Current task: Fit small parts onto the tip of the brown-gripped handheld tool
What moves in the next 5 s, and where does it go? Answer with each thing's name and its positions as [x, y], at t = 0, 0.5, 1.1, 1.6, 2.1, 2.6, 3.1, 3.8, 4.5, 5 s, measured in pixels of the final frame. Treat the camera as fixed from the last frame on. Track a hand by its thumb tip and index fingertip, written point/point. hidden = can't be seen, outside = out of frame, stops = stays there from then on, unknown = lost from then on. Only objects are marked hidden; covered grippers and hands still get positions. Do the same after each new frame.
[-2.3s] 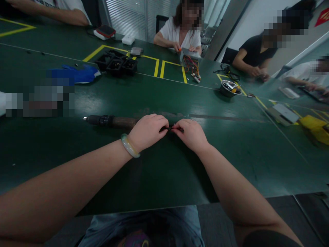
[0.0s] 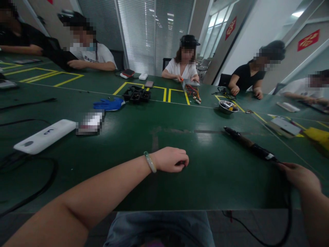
brown-gripped electric screwdriver with black cord: [252, 145] [253, 146] [232, 136] [157, 138] [155, 138] [154, 139] stops
left hand: [182, 167]/[185, 166] [183, 167]/[186, 167] [183, 167]/[187, 166] [175, 144]/[179, 130] [173, 142]/[175, 134] [179, 145]/[183, 137] [178, 146]/[185, 140] stops
right hand: [279, 166]/[279, 166] [273, 167]/[284, 159] [239, 141]/[244, 140] [173, 138]/[173, 135] [186, 145]/[188, 140] [193, 149]/[193, 149] [190, 146]/[190, 146] [188, 143]/[187, 143] stops

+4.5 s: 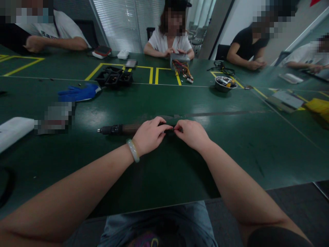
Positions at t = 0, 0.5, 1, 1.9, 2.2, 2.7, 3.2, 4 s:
brown-gripped electric screwdriver with black cord: [136, 129] [136, 129] [136, 129] [139, 128] [177, 125] [262, 126] [261, 127] [222, 116]
right hand: [177, 130]/[176, 130] [176, 130]/[175, 130] [176, 128]/[173, 124] [174, 126]/[174, 126] [208, 127]/[206, 126] [290, 151]/[290, 150] [278, 144]/[294, 133] [226, 123]/[230, 116]

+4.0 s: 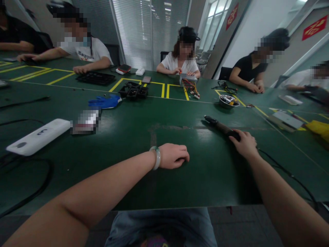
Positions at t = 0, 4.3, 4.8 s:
brown-gripped electric screwdriver with black cord: [226, 130] [155, 135] [154, 134]
left hand: [183, 161]/[188, 161] [178, 141]/[185, 136] [178, 142]/[185, 136]

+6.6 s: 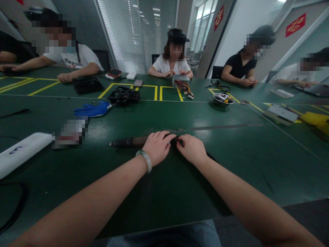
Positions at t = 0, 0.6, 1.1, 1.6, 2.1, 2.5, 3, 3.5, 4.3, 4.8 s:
right hand: [178, 142]/[178, 141] [186, 142]/[187, 142] [187, 145]/[188, 146] [188, 133]/[188, 132] [181, 141]/[181, 141] [182, 141]/[181, 142] [183, 142]/[181, 141] [183, 142]/[183, 142] [183, 142]/[182, 144] [181, 142]/[181, 145]

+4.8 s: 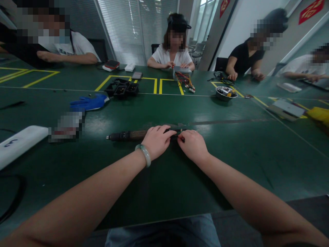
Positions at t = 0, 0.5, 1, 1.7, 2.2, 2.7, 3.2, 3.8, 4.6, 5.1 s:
brown-gripped electric screwdriver with black cord: [142, 135] [142, 135] [142, 135] [142, 136] [160, 133] [240, 130] [244, 131] [218, 121] [140, 137] [139, 140]
left hand: [170, 138]/[176, 133] [170, 138]/[176, 133] [170, 138]/[176, 133] [170, 138]/[177, 125] [173, 164]/[179, 169] [174, 163]/[179, 167] [174, 163]/[179, 167] [176, 162]/[182, 164] [165, 139]/[166, 122] [166, 143]/[170, 134]
right hand: [180, 137]/[180, 139] [181, 136]/[180, 139] [181, 134]/[179, 127] [180, 133]/[180, 131] [195, 131]/[195, 130] [270, 144]/[271, 143] [257, 138]/[271, 130] [221, 124]/[228, 120] [174, 139]/[178, 127] [183, 143]/[185, 143]

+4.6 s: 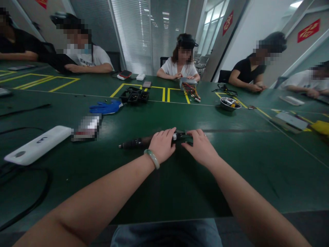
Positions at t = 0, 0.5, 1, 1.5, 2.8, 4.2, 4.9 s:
brown-gripped electric screwdriver with black cord: [151, 141] [151, 144] [151, 145] [151, 144] [151, 144] [150, 145] [214, 136]
left hand: [175, 144]/[177, 129] [176, 147]/[179, 139] [183, 149]/[186, 143] [182, 148]/[185, 144] [183, 148]/[185, 145] [189, 158]/[190, 155] [187, 177]/[192, 175]
right hand: [183, 144]/[187, 133] [191, 149]/[192, 148] [193, 150]/[193, 150] [191, 147]/[191, 147] [190, 146]/[190, 146] [188, 144]/[186, 142] [244, 144]/[243, 143]

